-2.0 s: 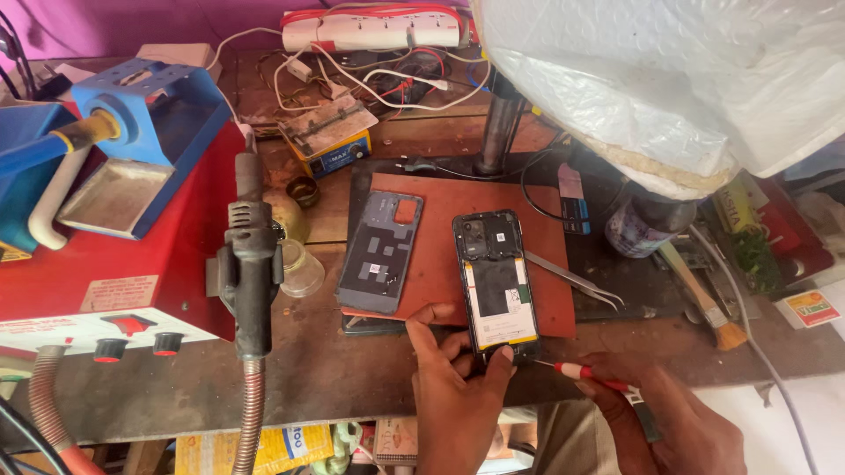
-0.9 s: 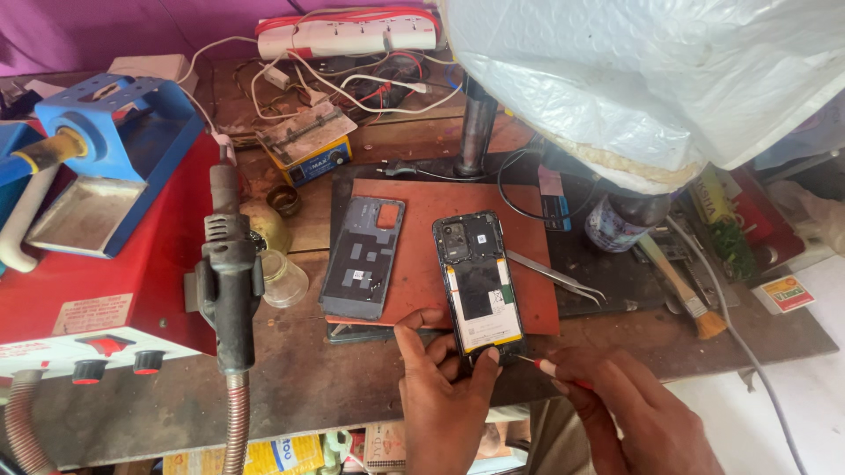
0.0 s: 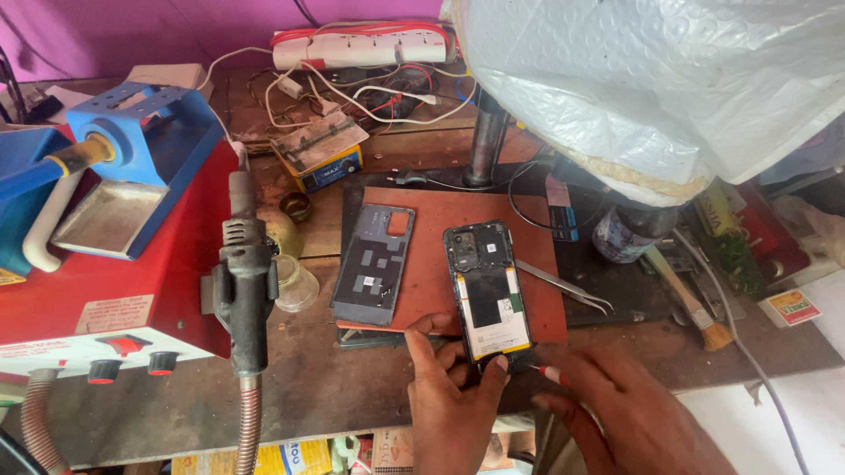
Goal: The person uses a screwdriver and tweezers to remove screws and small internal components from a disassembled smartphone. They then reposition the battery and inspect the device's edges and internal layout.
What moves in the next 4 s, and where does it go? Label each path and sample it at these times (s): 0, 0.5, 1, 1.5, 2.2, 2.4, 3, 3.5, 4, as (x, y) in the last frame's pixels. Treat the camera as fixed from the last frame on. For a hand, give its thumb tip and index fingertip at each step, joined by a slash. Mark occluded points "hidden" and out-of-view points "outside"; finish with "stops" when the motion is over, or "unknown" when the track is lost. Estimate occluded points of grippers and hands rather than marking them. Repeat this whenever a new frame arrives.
opened smartphone: (488, 297) (485, 303) (486, 308) (485, 308) (486, 308) (484, 309) (483, 317) (486, 330) (487, 330)
red and white screwdriver: (554, 376) (573, 355) (550, 280) (538, 269) (541, 263) (519, 263) (519, 258) (515, 258) (527, 225)
left hand: (499, 361)/(448, 315) (500, 365)/(442, 298) (497, 377)/(440, 293) (498, 376)/(444, 290) (498, 374)/(444, 290) (498, 376)/(443, 291) (498, 378)/(442, 298) (503, 388)/(444, 298) (500, 393)/(444, 300)
right hand: (552, 399)/(552, 359) (579, 369)/(576, 342) (535, 293)/(526, 263) (526, 282)/(515, 262) (520, 273)/(526, 265) (508, 281)/(505, 263) (502, 276)/(500, 260) (490, 283)/(495, 268) (506, 245)/(506, 233)

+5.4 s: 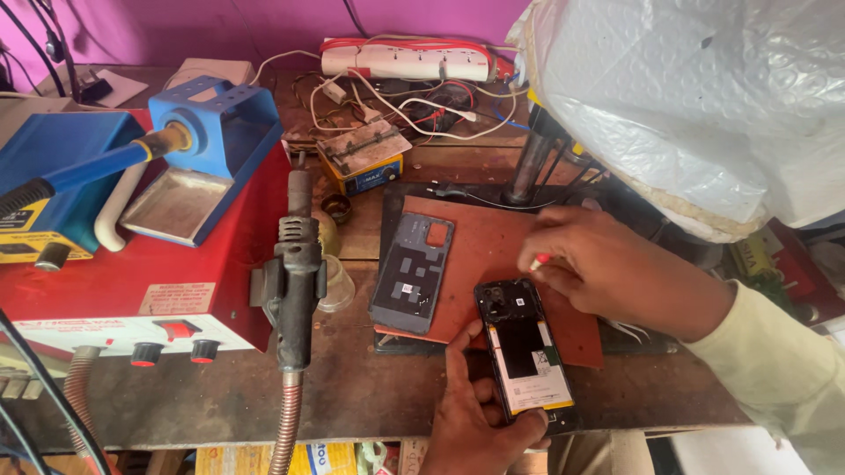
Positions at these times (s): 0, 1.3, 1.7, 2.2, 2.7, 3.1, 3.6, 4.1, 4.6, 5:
red and white screwdriver: (541, 260) (523, 260) (533, 258) (522, 260) (521, 259) (514, 259) (511, 271) (509, 273) (503, 278) (499, 282)
right hand: (529, 281)/(532, 273) (520, 275)/(521, 265) (521, 274)/(522, 265) (516, 278)/(501, 267) (520, 281)/(507, 269) (516, 274)/(514, 265) (499, 292)/(495, 281) (501, 292)/(497, 283) (489, 288)/(505, 279) (490, 306)/(488, 299)

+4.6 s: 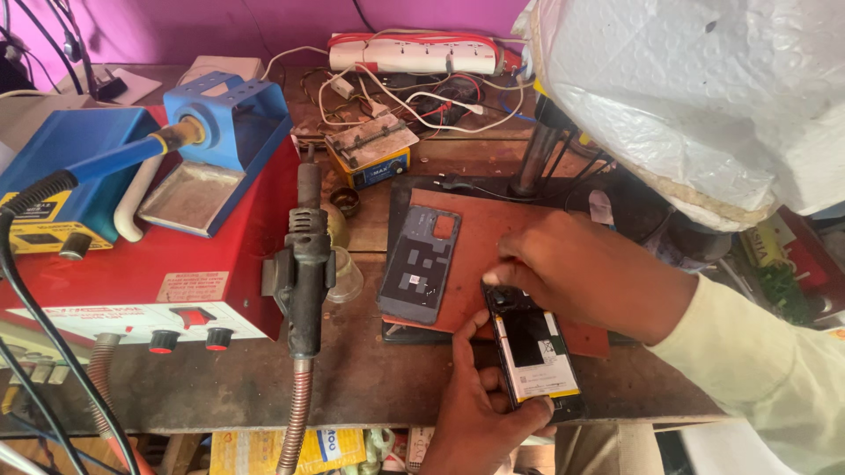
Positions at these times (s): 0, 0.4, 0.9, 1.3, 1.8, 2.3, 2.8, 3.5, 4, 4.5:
red and white screwdriver: (511, 269) (506, 273) (509, 275) hidden hidden hidden hidden (504, 280) (512, 281) (655, 321)
left hand: (544, 403)/(480, 318) (541, 404)/(481, 317) (545, 406)/(483, 318) (546, 405)/(482, 318) (543, 405)/(481, 315) (540, 397)/(482, 314) (541, 396)/(483, 317) (541, 396)/(484, 316) (536, 396)/(480, 320) (490, 354)/(478, 314)
right hand: (496, 280)/(513, 271) (498, 296)/(496, 291) (503, 287)/(487, 277) (500, 282)/(511, 274) (497, 283)/(507, 280) (509, 286)/(517, 286) (502, 285)/(513, 280) (502, 277)/(520, 276) (506, 303)/(497, 277) (641, 329)/(645, 295)

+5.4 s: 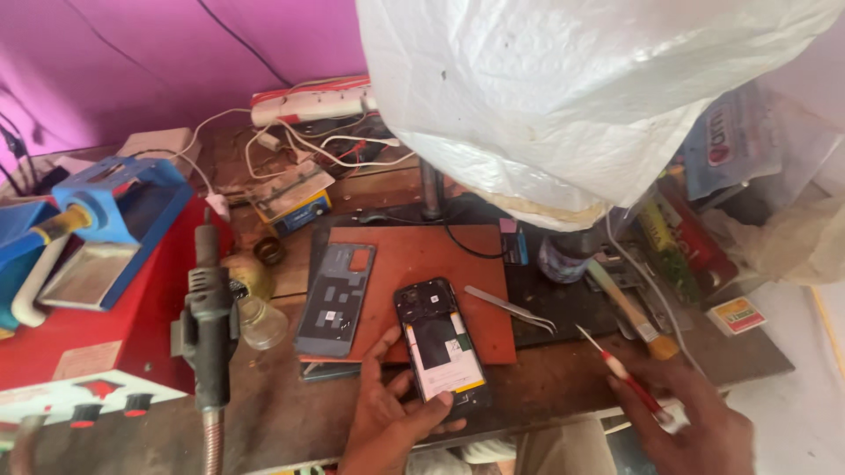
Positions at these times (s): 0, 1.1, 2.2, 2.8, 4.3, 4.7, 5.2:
opened smartphone: (441, 346) (441, 346) (431, 342) (430, 341) (417, 351) (418, 358) (425, 365)
red and white screwdriver: (631, 381) hidden (535, 332) stops
curved metal tweezers: (510, 307) (502, 303) (539, 400) (531, 394) (489, 306) (446, 298) (446, 298)
left hand: (445, 390)/(391, 327) (467, 399)/(411, 315) (462, 402)/(413, 316) (459, 401)/(413, 312) (444, 414)/(369, 329) (433, 425)/(378, 331) (429, 436)/(399, 332)
right hand: (619, 389)/(639, 367) (509, 327)/(513, 310) (517, 406)/(513, 386) (505, 399)/(507, 383) (479, 321)/(502, 313) (471, 297)/(467, 280) (462, 312)/(448, 287)

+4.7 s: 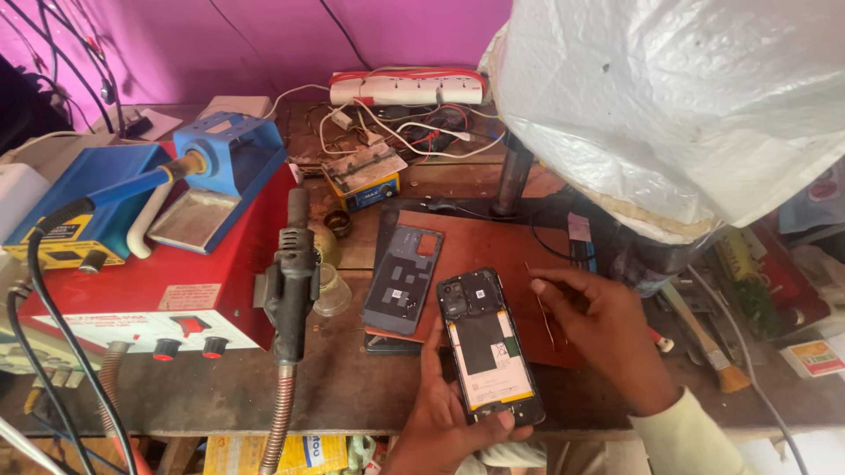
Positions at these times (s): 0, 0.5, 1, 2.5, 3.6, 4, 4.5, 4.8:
opened smartphone: (487, 347) (494, 355) (494, 366) (500, 364) (503, 360) (501, 353) stops
left hand: (506, 415)/(443, 315) (502, 425)/(465, 319) (500, 433)/(468, 322) (506, 436)/(466, 325) (515, 432)/(460, 322) (514, 421)/(458, 319) (508, 393)/(456, 320) (507, 390)/(457, 320)
right hand: (541, 292)/(535, 275) (535, 306)/(519, 279) (528, 320)/(523, 296) (542, 301)/(528, 302) (529, 305)/(528, 296) (528, 291)/(521, 288) (535, 286)/(532, 291) (549, 279)/(542, 288)

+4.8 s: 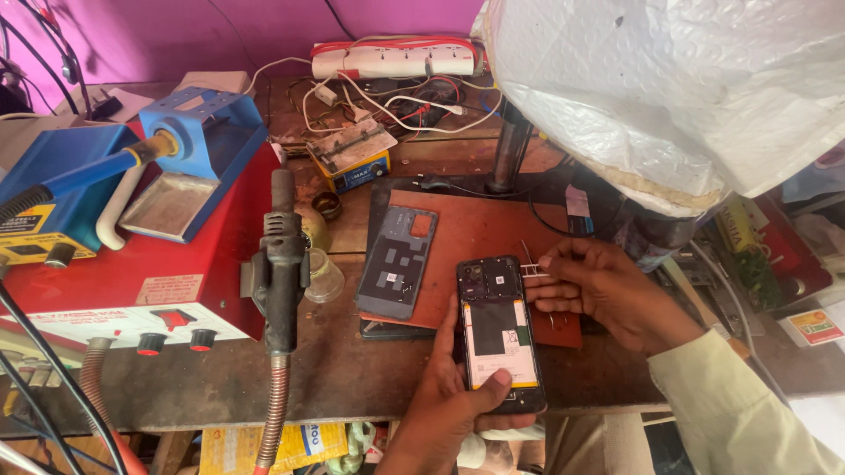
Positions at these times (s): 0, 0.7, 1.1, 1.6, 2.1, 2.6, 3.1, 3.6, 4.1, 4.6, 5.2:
opened smartphone: (499, 332) (501, 334) (505, 337) (516, 324) (512, 278) (491, 263) (506, 266) (503, 267) (503, 268) (519, 258) (533, 254)
SIM card tray: (533, 270) (463, 267) (396, 277) stops
left hand: (510, 371)/(456, 302) (518, 370)/(456, 300) (517, 386)/(466, 304) (512, 362)/(468, 305) (505, 340)/(492, 308) (474, 346)/(470, 323) (474, 346)/(473, 325) (468, 349)/(467, 325) (471, 347)/(471, 324) (481, 339)/(479, 312) (437, 291)/(431, 272)
right hand: (550, 257)/(543, 266) (482, 266)/(480, 265) (417, 251)/(417, 234) (561, 375)/(558, 343) (534, 303)/(544, 288) (535, 309)/(524, 276) (554, 312)/(529, 279) (564, 307)/(533, 272) (563, 313)/(532, 276) (562, 288)/(564, 264) (582, 280)/(581, 261)

